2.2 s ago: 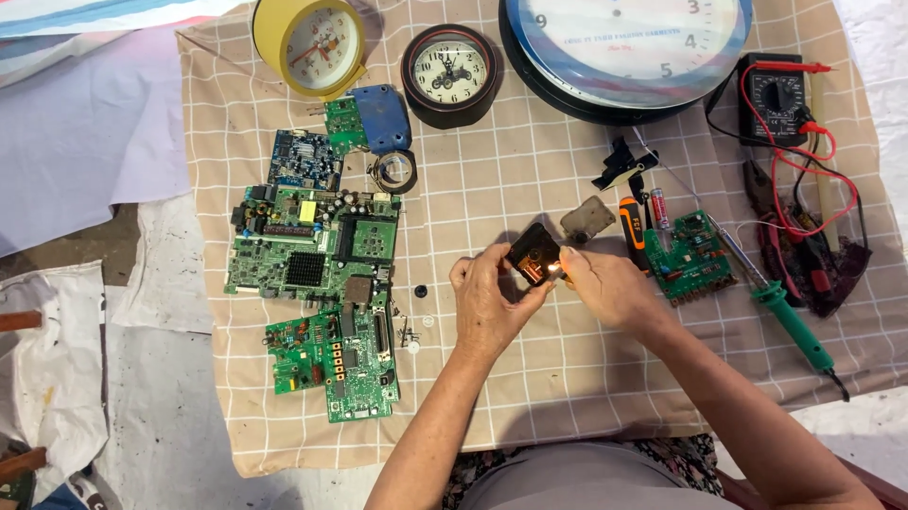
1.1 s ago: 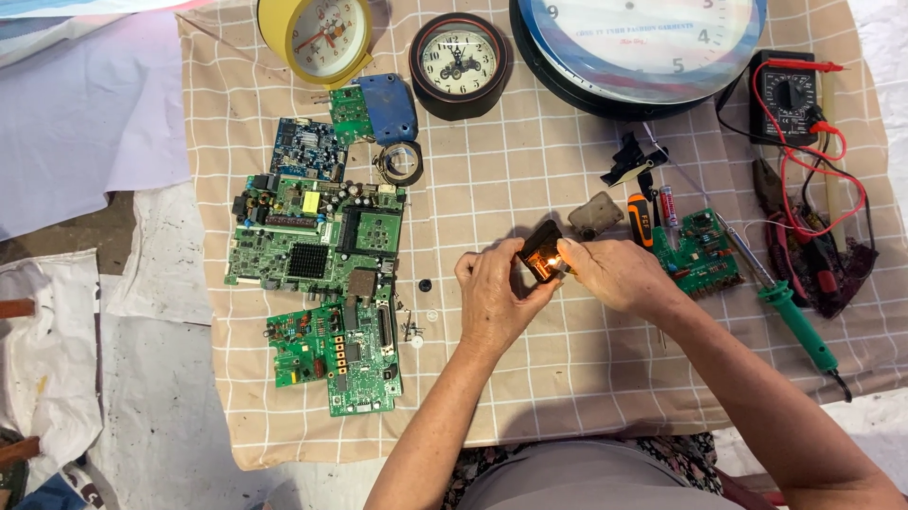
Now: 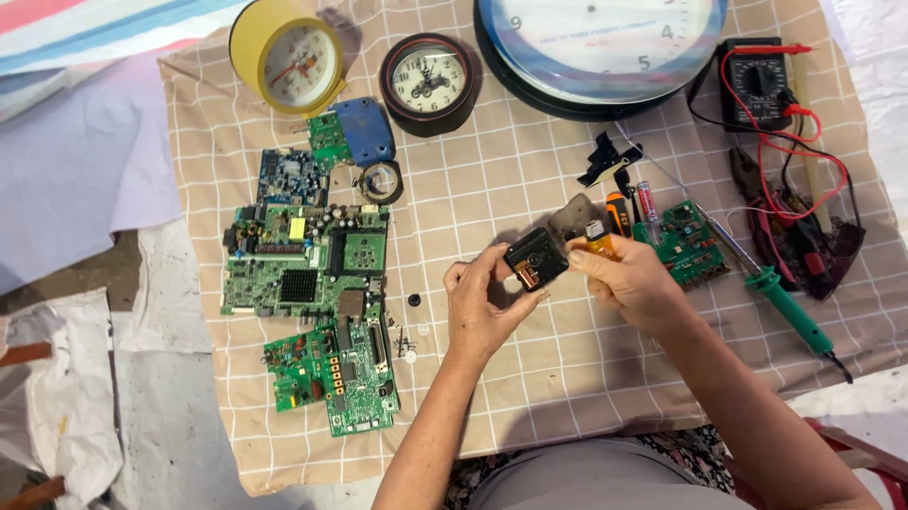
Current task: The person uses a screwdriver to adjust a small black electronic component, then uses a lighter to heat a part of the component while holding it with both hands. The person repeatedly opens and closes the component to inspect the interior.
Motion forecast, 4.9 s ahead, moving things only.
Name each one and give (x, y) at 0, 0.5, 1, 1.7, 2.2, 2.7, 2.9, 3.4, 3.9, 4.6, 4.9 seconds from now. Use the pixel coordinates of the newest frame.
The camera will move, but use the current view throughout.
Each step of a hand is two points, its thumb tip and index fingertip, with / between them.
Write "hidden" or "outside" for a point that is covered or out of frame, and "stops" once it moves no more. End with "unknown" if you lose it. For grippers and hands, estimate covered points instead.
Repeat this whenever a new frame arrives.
black clock movement housing with copper coil: (536, 261) (544, 253) (538, 257) (538, 260) (540, 263) (546, 278) (547, 282) (554, 289) (543, 289) (499, 276) (509, 265)
orange lighter: (600, 242) (594, 249) (586, 255) (709, 185) (727, 191) stops
left hand: (545, 293)/(504, 247) (540, 279)/(506, 238) (527, 273)/(517, 262) (529, 271)/(518, 260) (530, 274)/(518, 258) (538, 293)/(527, 272) (542, 296)/(535, 274) (537, 294)/(546, 281) (542, 284)/(545, 270) (505, 282)/(503, 268) (510, 271)/(506, 254)
right hand: (573, 256)/(575, 253) (564, 264)/(567, 258) (559, 273)/(563, 263) (694, 198)/(713, 184) (615, 268)/(614, 240) (551, 281)/(551, 269) (554, 287)/(551, 277) (558, 291)/(556, 283) (549, 294)/(551, 282) (589, 280)/(590, 265) (604, 237)/(612, 218)

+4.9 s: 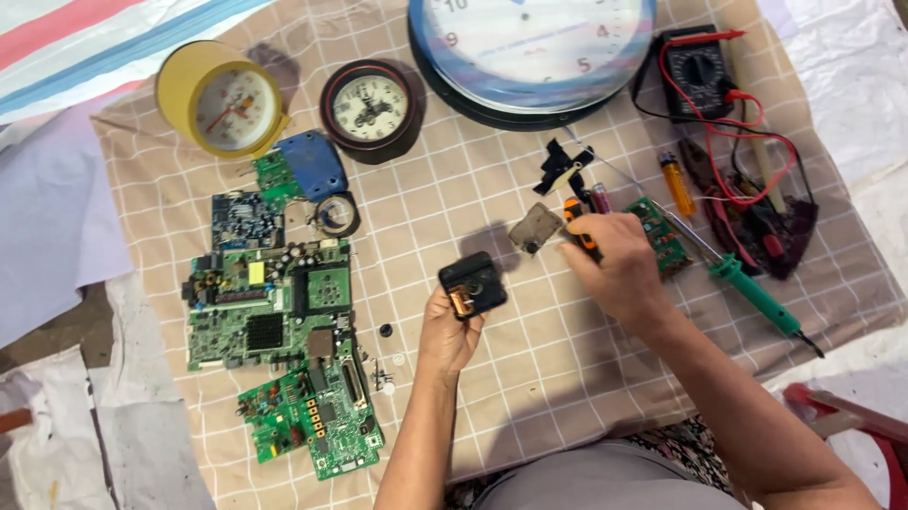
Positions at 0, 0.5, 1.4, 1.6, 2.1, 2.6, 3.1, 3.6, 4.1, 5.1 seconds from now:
black clock movement housing with copper coil: (472, 286) (481, 285) (494, 288) (486, 292) (483, 297) (480, 293) (490, 285) (500, 290) (510, 290) (527, 310)
smoky translucent plastic cover: (535, 228) (536, 234) (517, 291) (501, 297) (499, 296) (493, 294) (490, 284) (500, 289) (510, 288) (527, 309)
left hand: (474, 292)/(468, 275) (482, 288)/(474, 270) (491, 285)/(494, 268) (490, 283)/(496, 271) (491, 285)/(497, 281) (488, 283)/(495, 277) (482, 282)/(486, 268) (492, 290)/(498, 278) (452, 298)/(478, 291) (545, 352)/(481, 280)
right hand: (563, 246)/(568, 227) (535, 252)/(539, 219) (525, 320)/(499, 257) (511, 331)/(479, 278) (506, 327)/(475, 277) (499, 325)/(467, 282) (513, 283)/(510, 245) (501, 298)/(501, 271) (509, 296)/(508, 273) (528, 310)/(524, 300)

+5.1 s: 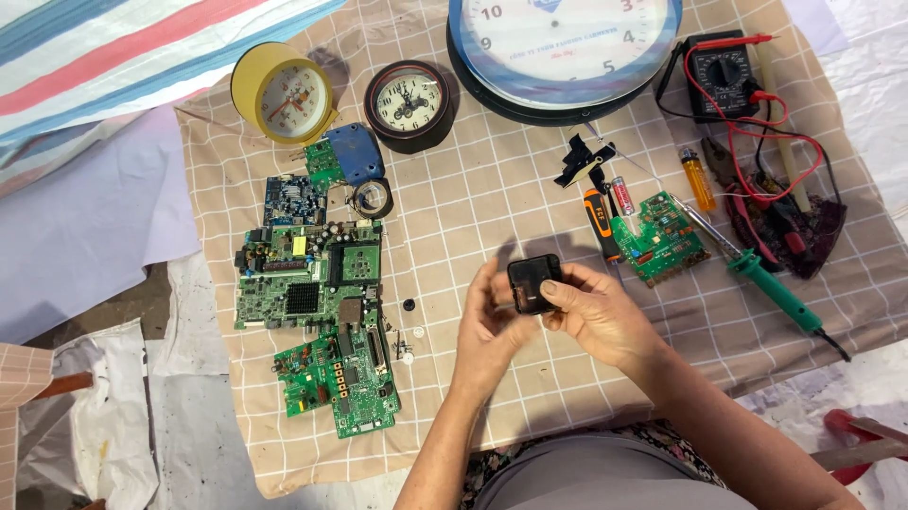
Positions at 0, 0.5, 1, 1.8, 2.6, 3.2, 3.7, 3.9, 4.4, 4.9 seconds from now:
black clock movement housing with copper coil: (536, 283) (546, 289) (544, 294) (540, 311) stops
smoky translucent plastic cover: (536, 282) (546, 288) (544, 293) (558, 310) (564, 306) (563, 306) (559, 307) stops
left hand: (548, 316)/(496, 255) (559, 339)/(529, 248) (552, 340)/(530, 256) (563, 355)/(548, 262) (572, 352)/(552, 265) (568, 345)/(550, 260) (564, 346)/(547, 262) stops
right hand: (538, 284)/(536, 277) (551, 284)/(548, 283) (555, 310)/(586, 237) (560, 349)/(541, 283) (565, 346)/(546, 280) (575, 338)/(548, 281) (573, 341)/(547, 286) (571, 339)/(544, 289) (567, 345)/(542, 294) (571, 343)/(547, 297)

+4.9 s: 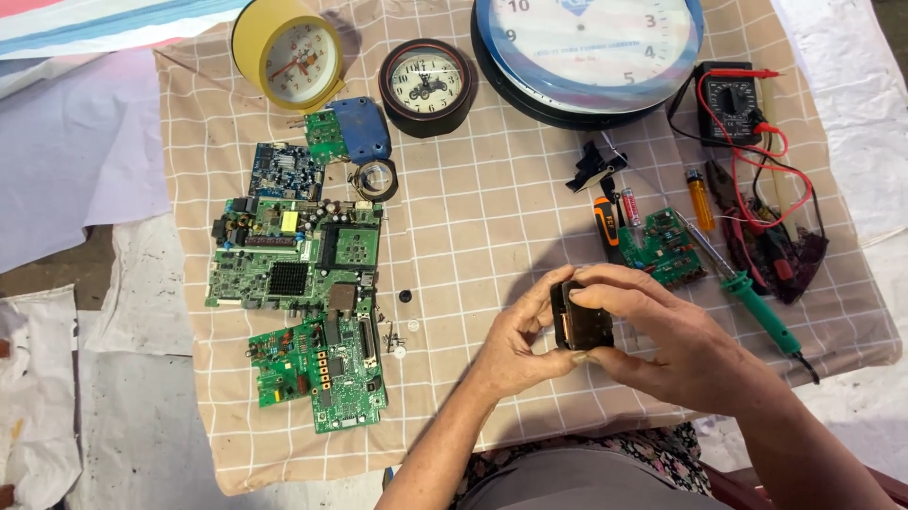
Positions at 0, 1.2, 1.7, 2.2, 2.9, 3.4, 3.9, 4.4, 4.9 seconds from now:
black clock movement housing with copper coil: (563, 316) (560, 317) (557, 317) (541, 282) (520, 221) (529, 236) stops
smoky translucent plastic cover: (589, 319) (586, 320) (583, 320) (565, 285) (541, 223) (553, 238) stops
left hand: (580, 357)/(571, 267) (581, 354)/(570, 265) (578, 356)/(567, 267) (561, 319)/(543, 246) (508, 215)/(524, 190) (521, 235)/(530, 203) stops
right hand: (598, 351)/(581, 303) (593, 356)/(579, 301) (587, 355)/(574, 289) (560, 312)/(546, 260) (528, 246)/(525, 197) (539, 259)/(541, 214) (548, 261)/(543, 216) stops

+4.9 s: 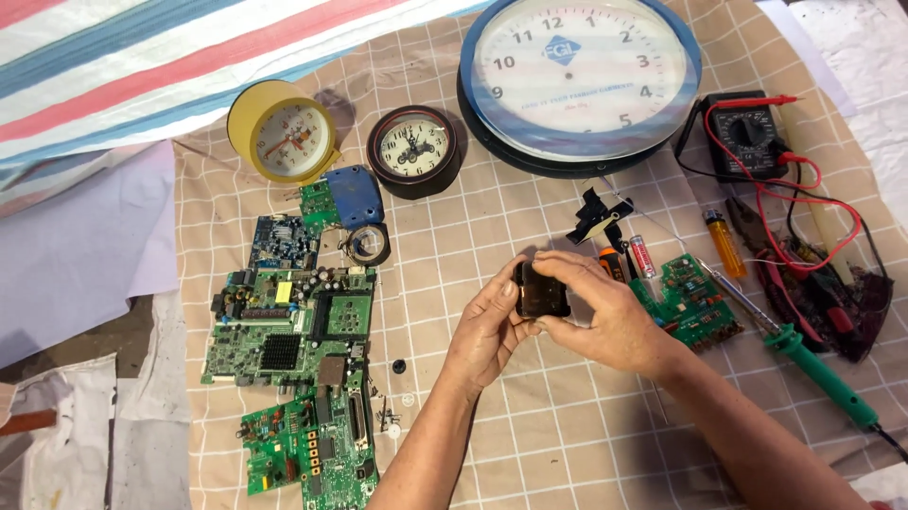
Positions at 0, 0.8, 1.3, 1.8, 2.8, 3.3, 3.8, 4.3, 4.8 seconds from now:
left hand: (513, 284)/(523, 256) (518, 285)/(525, 255) (521, 288)/(525, 256) (522, 289)/(526, 256) (549, 326)/(531, 252) (537, 318)/(529, 253) (529, 315)/(530, 255) (532, 319)/(534, 252) (512, 309)/(528, 259)
right hand: (542, 320)/(536, 265) (545, 319)/(540, 260) (548, 318)/(540, 261) (543, 323)/(537, 265) (549, 326)/(542, 265) (550, 324)/(547, 269) (551, 318)/(551, 269) (543, 322)/(544, 278) (543, 340)/(541, 275)

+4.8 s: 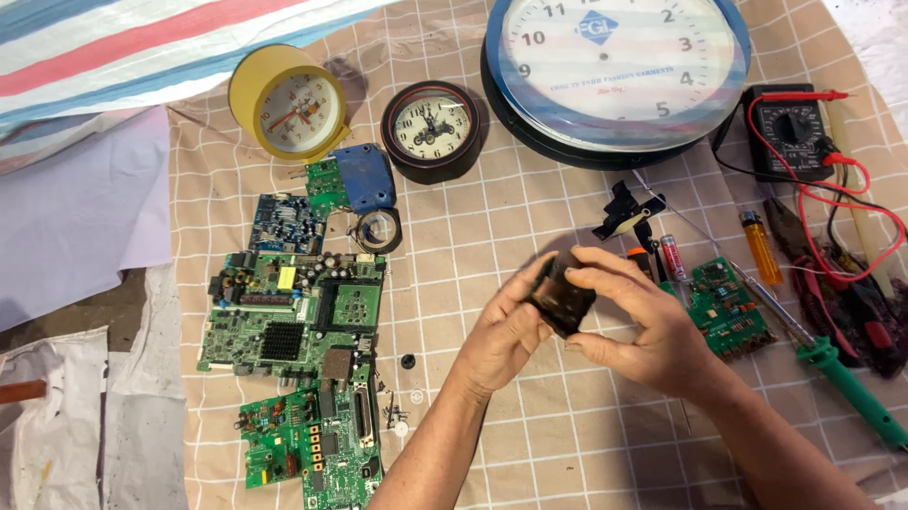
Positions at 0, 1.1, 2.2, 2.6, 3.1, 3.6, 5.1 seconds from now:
black clock movement housing with copper coil: (553, 297) (541, 314) (539, 308) (537, 309) (539, 310) (546, 313) (552, 316)
left hand: (537, 307)/(553, 253) (516, 269)/(565, 289) (517, 273)/(562, 278) (518, 272)/(561, 279) (517, 275)/(562, 282) (523, 278)/(571, 283) (529, 282)/(572, 266)
right hand: (569, 341)/(571, 273) (572, 333)/(566, 281) (563, 326)/(570, 287) (560, 329)/(562, 291) (562, 330)/(561, 295) (564, 335)/(565, 297) (559, 335)/(564, 287)

